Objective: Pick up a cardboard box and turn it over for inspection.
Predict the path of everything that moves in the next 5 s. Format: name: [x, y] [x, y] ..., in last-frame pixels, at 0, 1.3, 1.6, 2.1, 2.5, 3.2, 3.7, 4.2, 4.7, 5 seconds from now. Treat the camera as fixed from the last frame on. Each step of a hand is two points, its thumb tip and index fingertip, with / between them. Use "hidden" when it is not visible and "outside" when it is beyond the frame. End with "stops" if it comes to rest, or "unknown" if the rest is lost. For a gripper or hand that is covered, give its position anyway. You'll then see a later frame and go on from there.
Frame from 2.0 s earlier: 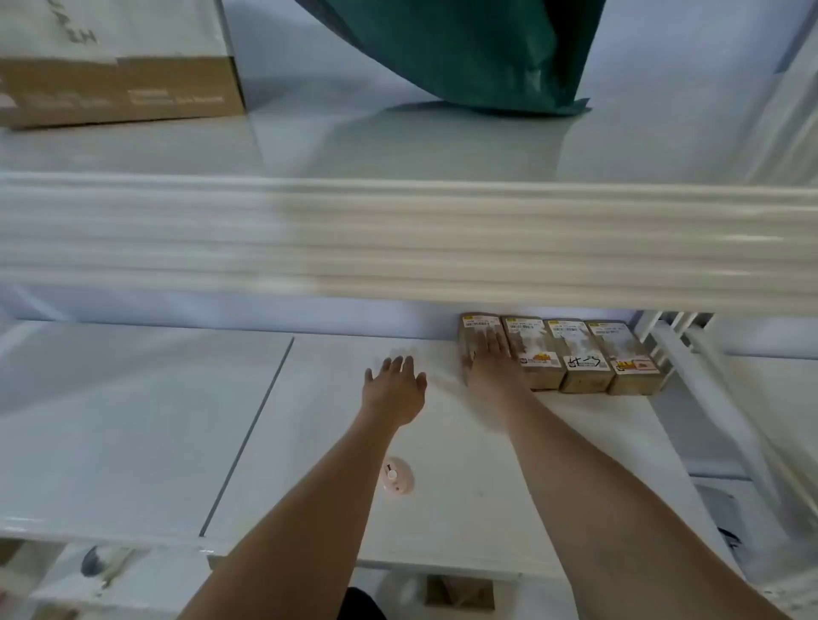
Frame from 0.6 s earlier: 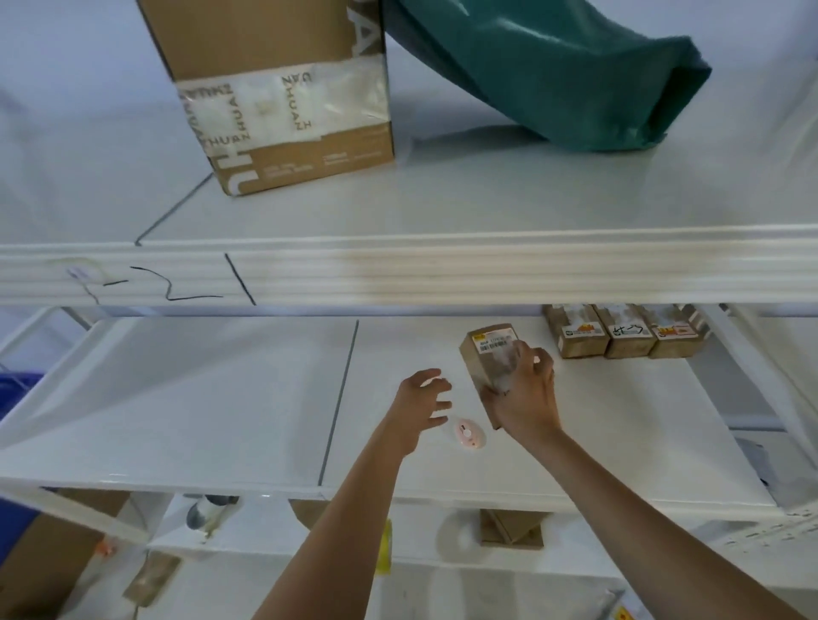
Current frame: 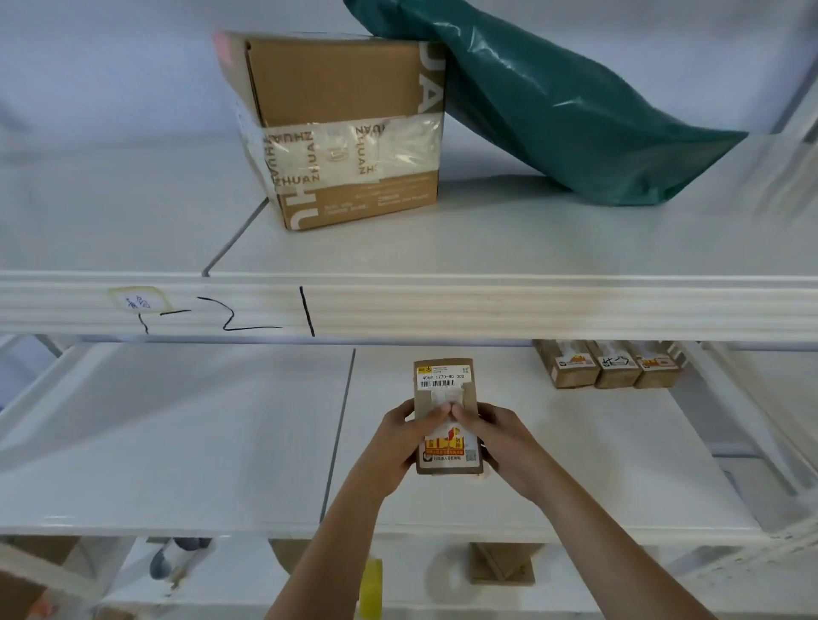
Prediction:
small cardboard box with shipping label: [446, 415] [440, 399] [436, 406] [428, 437] [424, 462] [425, 458] [425, 467] [427, 469] [444, 469] [451, 467]
small pink box cutter: [475, 465] [475, 465] [475, 465] hidden hidden hidden [464, 458] [469, 461] [500, 463] [504, 464]
left hand: [447, 407]/[445, 400] [440, 399]/[430, 389] [433, 389]/[425, 400] [424, 417]/[418, 435] [418, 452]/[405, 447] [423, 455]/[407, 443] [429, 472]/[412, 464] [431, 475]/[408, 463] [448, 476]/[420, 460] [441, 463]/[422, 451]
right hand: [451, 407]/[446, 405] [443, 384]/[443, 389] [439, 393]/[435, 392] [428, 428]/[425, 429] [435, 452]/[433, 453] [428, 452]/[443, 441] [458, 459]/[462, 448] [468, 456]/[484, 458] [497, 458]/[513, 469] [456, 454]/[475, 455]

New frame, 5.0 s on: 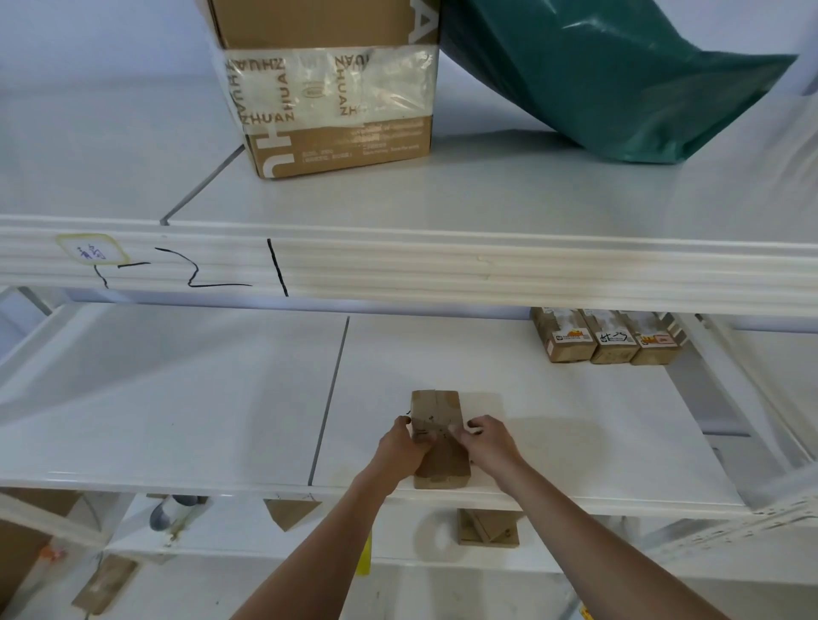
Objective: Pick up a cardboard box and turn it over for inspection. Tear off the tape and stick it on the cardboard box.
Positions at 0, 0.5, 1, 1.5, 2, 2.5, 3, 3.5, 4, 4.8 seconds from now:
small cardboard box with shipping label: [440, 437] [434, 435] [416, 405] [439, 422] [436, 426] [460, 416] [431, 429] [442, 440] stops
small pink box cutter: [493, 436] [499, 437] [499, 437] [499, 437] [499, 437] [499, 437] [499, 437] [499, 437] [482, 440] [498, 396]
left hand: [430, 433]/[412, 421] [419, 431]/[409, 424] [433, 400]/[409, 398] [435, 417]/[426, 408] [437, 415]/[431, 415] [437, 426]/[425, 405] [433, 434]/[425, 429] [440, 447]/[423, 440] [438, 436]/[411, 431] [352, 499]/[362, 503]
right hand: [446, 424]/[465, 427] [432, 436]/[447, 446] [450, 405]/[446, 401] [438, 414]/[444, 412] [441, 419]/[439, 422] [450, 411]/[483, 407] [443, 426]/[457, 424] [450, 441]/[464, 444] [471, 429]/[490, 434] [500, 397]/[509, 389]

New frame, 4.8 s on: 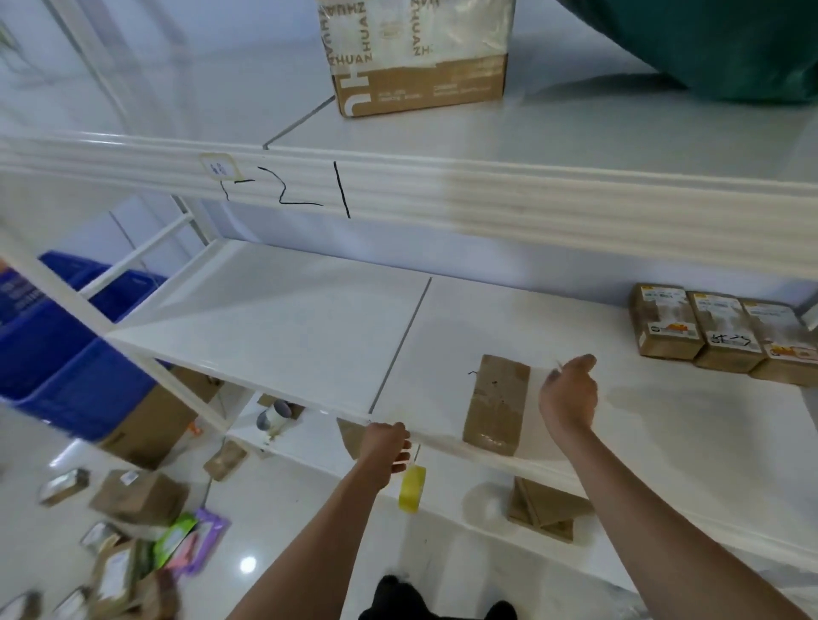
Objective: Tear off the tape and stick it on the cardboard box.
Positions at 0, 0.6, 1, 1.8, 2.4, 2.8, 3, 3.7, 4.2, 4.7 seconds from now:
small pink box cutter: [557, 369] [409, 410] [408, 450] [411, 468] [424, 471] [434, 476] [436, 476] [412, 502] [390, 508] [374, 494]
yellowish roll of packing tape: [412, 487] [412, 487] [412, 487] [412, 487] [412, 487] [408, 489] [406, 500] [391, 550] [383, 591] [370, 569]
left hand: [400, 433]/[408, 439] [354, 461]/[358, 468] [353, 449]/[353, 455] [375, 469]/[378, 473] [386, 480]/[391, 476] [406, 497]/[408, 464] [409, 500]/[410, 473] [395, 550]/[397, 519] [390, 573]/[378, 555] [376, 544]/[370, 551]
right hand: [560, 373]/[574, 367] [414, 409]/[413, 421] [412, 442]/[418, 473] [417, 464]/[417, 482] [431, 466]/[430, 481] [440, 472]/[438, 487] [442, 472]/[441, 487] [418, 488]/[417, 508] [400, 492]/[396, 514] [388, 475]/[385, 497]

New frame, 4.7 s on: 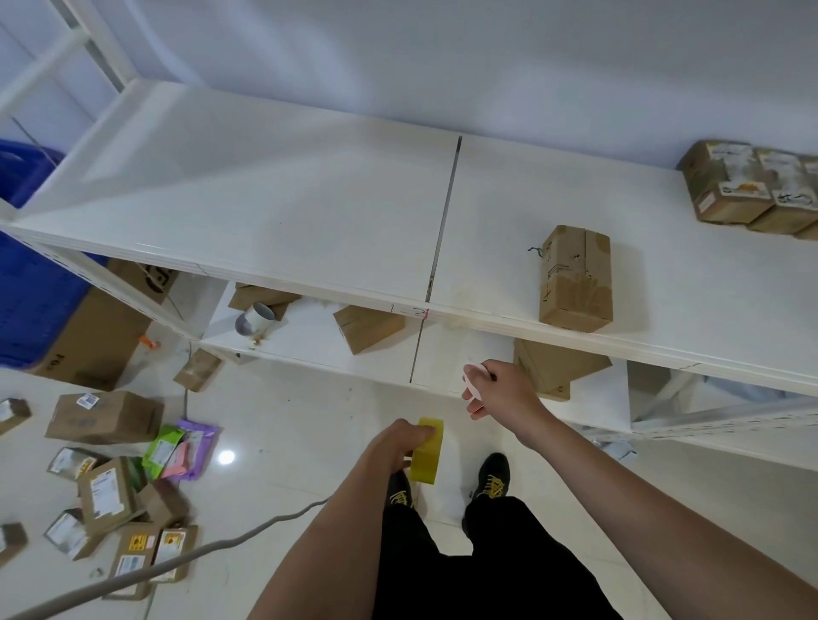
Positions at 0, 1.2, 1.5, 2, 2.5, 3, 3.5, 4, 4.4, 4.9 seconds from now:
small pink box cutter: [473, 384] [496, 373] [500, 363] [497, 360] [496, 362] [504, 364] [504, 358] [494, 344] [459, 348] [452, 356]
yellowish roll of packing tape: [427, 450] [440, 446] [444, 440] [448, 422] [454, 429] [448, 424] [455, 423] [447, 412] stops
left hand: [437, 428]/[424, 435] [445, 414]/[438, 427] [450, 396]/[442, 417] [460, 408]/[444, 402] [457, 407]/[452, 411] [458, 374]/[434, 397] [467, 399]/[449, 399] [452, 384]/[440, 395] [443, 370]/[436, 391] [439, 374]/[435, 391]
right hand: [470, 363]/[466, 385] [494, 364]/[491, 383] [496, 353]/[490, 376] [493, 350]/[486, 373] [493, 351]/[486, 371] [502, 357]/[495, 375] [504, 351]/[498, 371] [490, 345]/[487, 356] [461, 352]/[466, 359] [446, 355]/[457, 366]

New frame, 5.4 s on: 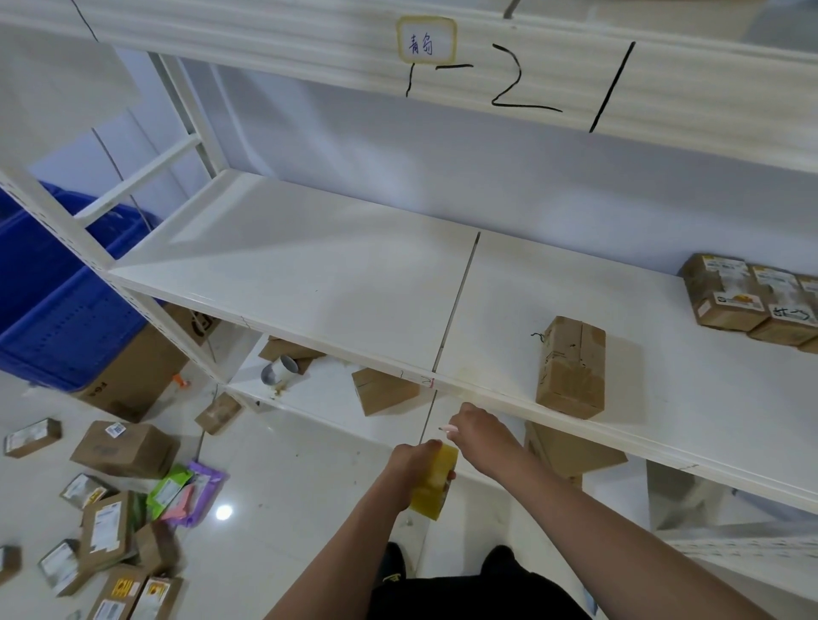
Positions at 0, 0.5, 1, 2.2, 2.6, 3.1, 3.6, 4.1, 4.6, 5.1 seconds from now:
small pink box cutter: [450, 430] [474, 454] [508, 441] [590, 397] [631, 415] stops
yellowish roll of packing tape: [433, 481] [429, 485] [427, 489] [419, 503] [443, 483] [476, 472] [485, 475] [464, 473] [392, 451] [364, 415]
left hand: [439, 440]/[434, 455] [436, 450]/[431, 469] [436, 450]/[434, 466] [425, 465]/[425, 481] [446, 452]/[443, 470] [482, 434]/[475, 448] [492, 440]/[492, 463] [476, 458]/[475, 457] [405, 425]/[406, 433] [377, 399]/[372, 397]
right hand: [449, 427]/[458, 436] [474, 450]/[482, 460] [506, 445]/[510, 450] [586, 398]/[586, 398] [624, 413]/[628, 422] [596, 384]/[590, 386] [502, 435]/[501, 444] [486, 424]/[478, 430] [419, 394]/[417, 402] [389, 357]/[382, 364]

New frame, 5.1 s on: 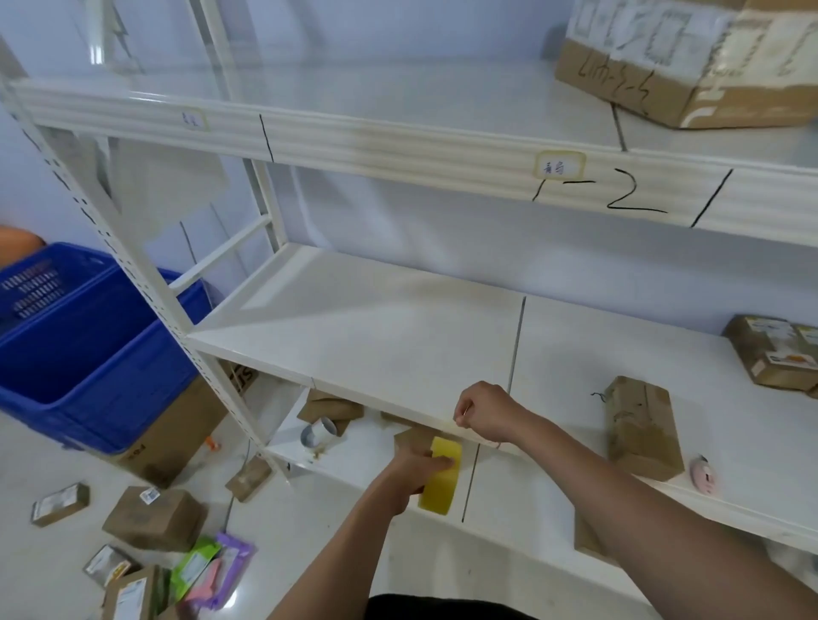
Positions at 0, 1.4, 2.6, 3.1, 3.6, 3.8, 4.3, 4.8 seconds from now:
yellowish roll of packing tape: [441, 476] [425, 470] [429, 455] [434, 446] stops
left hand: [454, 459]/[444, 457] [434, 438]/[417, 441] [435, 437]/[414, 440] [423, 435]/[416, 442] [501, 466]/[505, 461] [502, 465]/[507, 463] [500, 432]/[498, 446] [499, 442]/[515, 418]
right hand: [465, 417]/[459, 423] [455, 400]/[448, 405] [504, 375]/[511, 389] [529, 465]/[530, 474] [522, 474]/[531, 467] [519, 471]/[520, 465] [522, 480]/[518, 482] [531, 471]/[528, 467]

